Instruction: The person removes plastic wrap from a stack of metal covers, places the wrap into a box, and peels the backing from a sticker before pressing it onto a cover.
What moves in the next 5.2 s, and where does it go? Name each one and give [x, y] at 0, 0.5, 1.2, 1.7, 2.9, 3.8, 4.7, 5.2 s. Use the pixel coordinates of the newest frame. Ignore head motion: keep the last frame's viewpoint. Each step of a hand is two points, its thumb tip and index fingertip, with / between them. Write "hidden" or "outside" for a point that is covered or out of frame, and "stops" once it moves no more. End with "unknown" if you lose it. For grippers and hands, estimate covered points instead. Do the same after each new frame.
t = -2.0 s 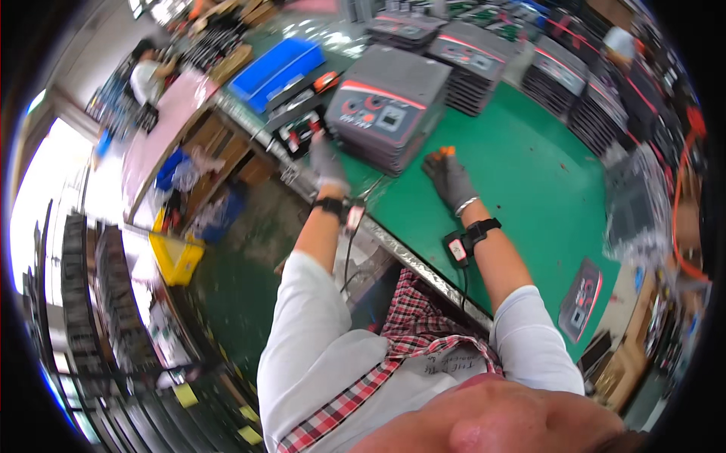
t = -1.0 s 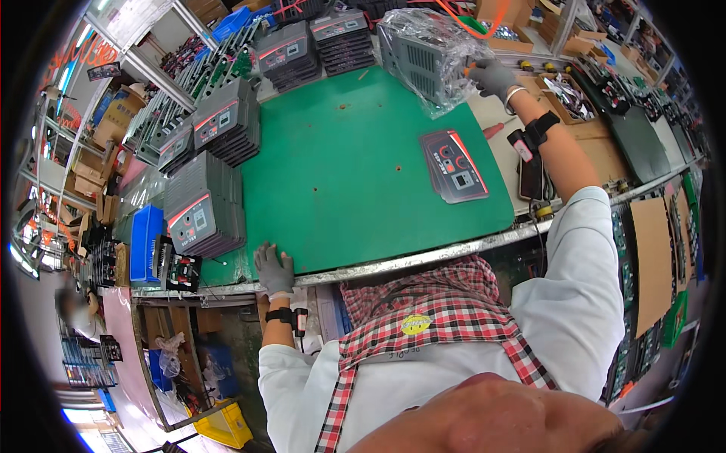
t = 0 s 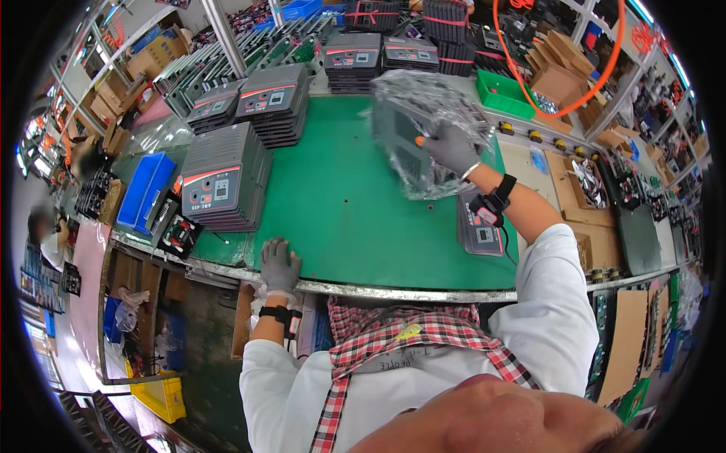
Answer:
clear plastic wrap: [429, 130] [368, 201] [353, 196] [372, 185] [256, 121] [362, 131] [360, 140] [377, 106]
stack of gray metal covers: [422, 134] [369, 195] [367, 189] [376, 218] [372, 209] [384, 180] [377, 187] [368, 178]
left hand: [292, 256]/[285, 242] [283, 207]/[277, 196] [255, 183]/[248, 180] [201, 123]/[202, 111] [289, 178]/[311, 175] [343, 73]/[354, 85] [298, 158]/[306, 148] [322, 82]/[312, 73]
right hand: [419, 142]/[435, 141] [419, 145]/[421, 159] [439, 240]/[434, 227] [491, 111]/[480, 100] [357, 59]/[350, 46] [424, 162]/[419, 121] outside/[381, 12] [440, 13]/[442, 14]

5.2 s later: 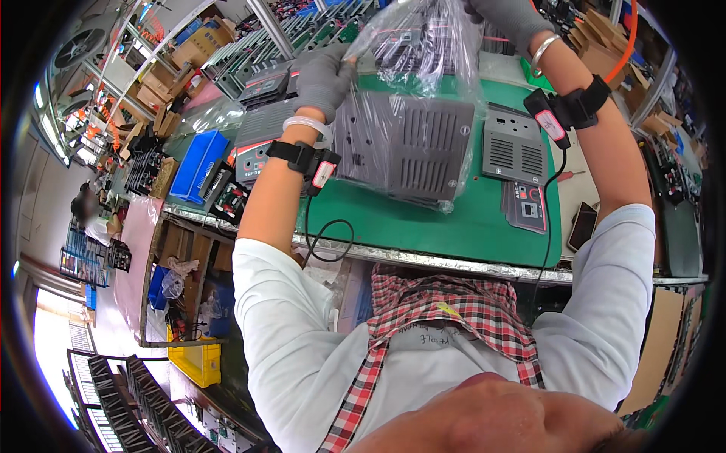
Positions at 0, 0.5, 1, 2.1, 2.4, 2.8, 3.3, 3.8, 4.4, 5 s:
clear plastic wrap: [411, 79] [400, 87] [381, 71] [416, 86] [429, 71] [434, 76] [422, 69] [407, 75] [425, 66] [420, 99]
stack of gray metal covers: [405, 147] [407, 143] [407, 141] [429, 130] [436, 112] [437, 123] [432, 126] [438, 106] [429, 121] [420, 154]
left hand: [354, 58]/[345, 51] [336, 26]/[330, 28] [360, 65]/[334, 37] [374, 63]/[367, 55] [401, 108]/[367, 65] [396, 75]/[393, 78] [386, 15]/[384, 15] [396, 104]/[394, 107] [381, 38]/[386, 45] [378, 17]/[380, 20]
right hand: outside [425, 36]/[421, 25] [378, 46]/[397, 60] [427, 63]/[433, 52] outside outside [440, 75]/[447, 63] [434, 23]/[439, 18] [465, 36]/[471, 20] [454, 126]/[455, 122]

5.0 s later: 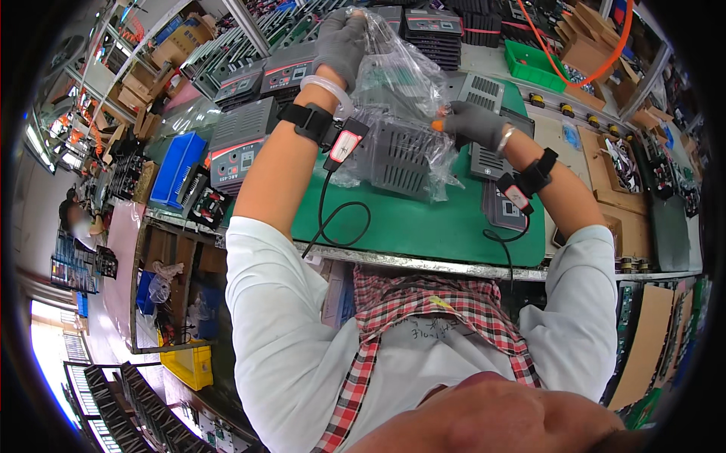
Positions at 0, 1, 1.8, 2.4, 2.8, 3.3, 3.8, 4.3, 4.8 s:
clear plastic wrap: [399, 96] [410, 112] [414, 120] [407, 137] [403, 142] [389, 133] [389, 141] [383, 149] [386, 152]
stack of gray metal covers: [399, 153] [424, 169] [426, 179] [428, 181] [431, 177] [437, 188] [431, 180] [427, 189] [432, 186]
left hand: [355, 11]/[358, 15] [408, 125]/[410, 116] [434, 141]/[436, 124] [404, 174]/[416, 153] [412, 188]/[418, 168] [431, 194]/[440, 183] [416, 227]/[430, 221] [437, 235]/[432, 221] [399, 258]/[404, 247]
right hand: [435, 124]/[437, 119] [452, 141]/[450, 132] [463, 159]/[454, 141] [448, 168]/[434, 148] [440, 183]/[440, 162] [442, 178]/[426, 151] [438, 190]/[416, 165] [431, 191]/[424, 158] [442, 180]/[425, 147]

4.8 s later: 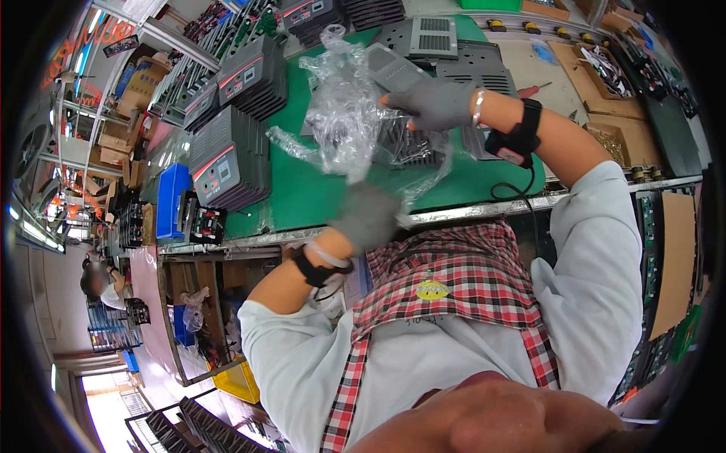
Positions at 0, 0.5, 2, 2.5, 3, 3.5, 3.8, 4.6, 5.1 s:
clear plastic wrap: [346, 119] [342, 105] [324, 144] [315, 159] [313, 154] [319, 157] [336, 154] [343, 159] [356, 121]
stack of gray metal covers: [403, 138] [375, 144] [381, 122] [396, 128] [400, 133] [419, 121] [378, 101] [387, 73] [368, 78]
left hand: [391, 220]/[393, 208] [355, 135]/[339, 130] [277, 174]/[286, 180] [328, 150]/[316, 129] [316, 120]/[325, 124] [358, 138]/[360, 138] [438, 165]/[432, 144] [421, 183]/[419, 173] [344, 143]/[311, 135]
right hand: [410, 129]/[383, 102] [409, 144]/[399, 115] [455, 131]/[448, 98] [493, 114]/[480, 108] [494, 135]/[481, 125] [513, 132]/[501, 126] [475, 120]/[466, 129] [460, 94]/[458, 85] [404, 65]/[403, 69]

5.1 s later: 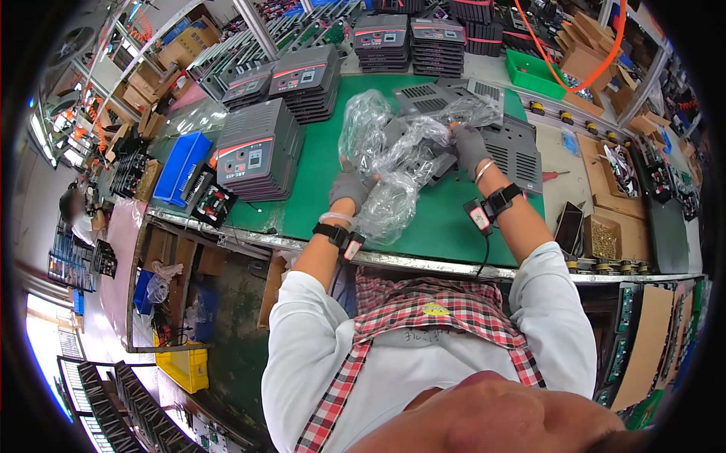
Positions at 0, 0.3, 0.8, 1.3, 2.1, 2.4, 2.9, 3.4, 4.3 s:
clear plastic wrap: [391, 159] [391, 119] [378, 71] [328, 85] [310, 23] [349, 29] [388, 155] [375, 193] [459, 197]
stack of gray metal covers: [431, 125] [425, 151] stops
gray vented metal cover: hidden hidden hidden [379, 173] [366, 144] [360, 167] hidden hidden [349, 144]
left hand: [374, 174]/[345, 156] [348, 113]/[339, 105] [348, 28]/[336, 19] [341, 127]/[288, 104] [372, 171]/[351, 154] [341, 161]/[330, 157] [364, 181]/[354, 164] [382, 226]/[373, 190] [459, 243]/[435, 182]
right hand: [450, 122]/[447, 125] [458, 67]/[457, 65] [401, 89]/[403, 58] [336, 80]/[358, 75] outside outside [452, 126]/[457, 101] [409, 227]/[409, 185] [471, 196]/[475, 167]

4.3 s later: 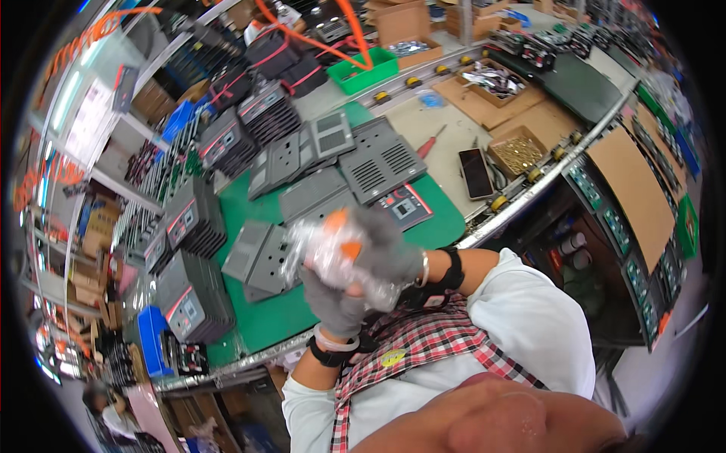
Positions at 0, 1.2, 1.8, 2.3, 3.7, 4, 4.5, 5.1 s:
clear plastic wrap: [335, 255] [302, 417] [279, 371] [297, 361] hidden hidden hidden hidden
gray vented metal cover: [261, 256] [261, 256] [261, 256] [261, 256] [241, 227] [240, 222] [234, 226] [234, 226]
gray vented metal cover: [382, 168] [382, 168] [382, 168] [382, 168] [368, 172] [360, 160] [360, 154] [360, 154]
gray vented metal cover: [315, 198] [315, 198] [315, 198] [315, 198] [315, 198] [315, 198] [276, 216] [306, 208]
left hand: [361, 291]/[312, 255] [313, 412]/[293, 421] [280, 356]/[267, 359] [306, 356]/[298, 359] [265, 255]/[261, 257] [263, 256]/[258, 258] [283, 229]/[273, 234] [275, 216]/[276, 226]
right hand: [341, 248]/[329, 221] [408, 234]/[395, 226] [376, 286]/[370, 273] [373, 293]/[366, 278] [398, 186]/[398, 152] [389, 165]/[384, 136] [388, 200]/[389, 178] [395, 228]/[394, 196]

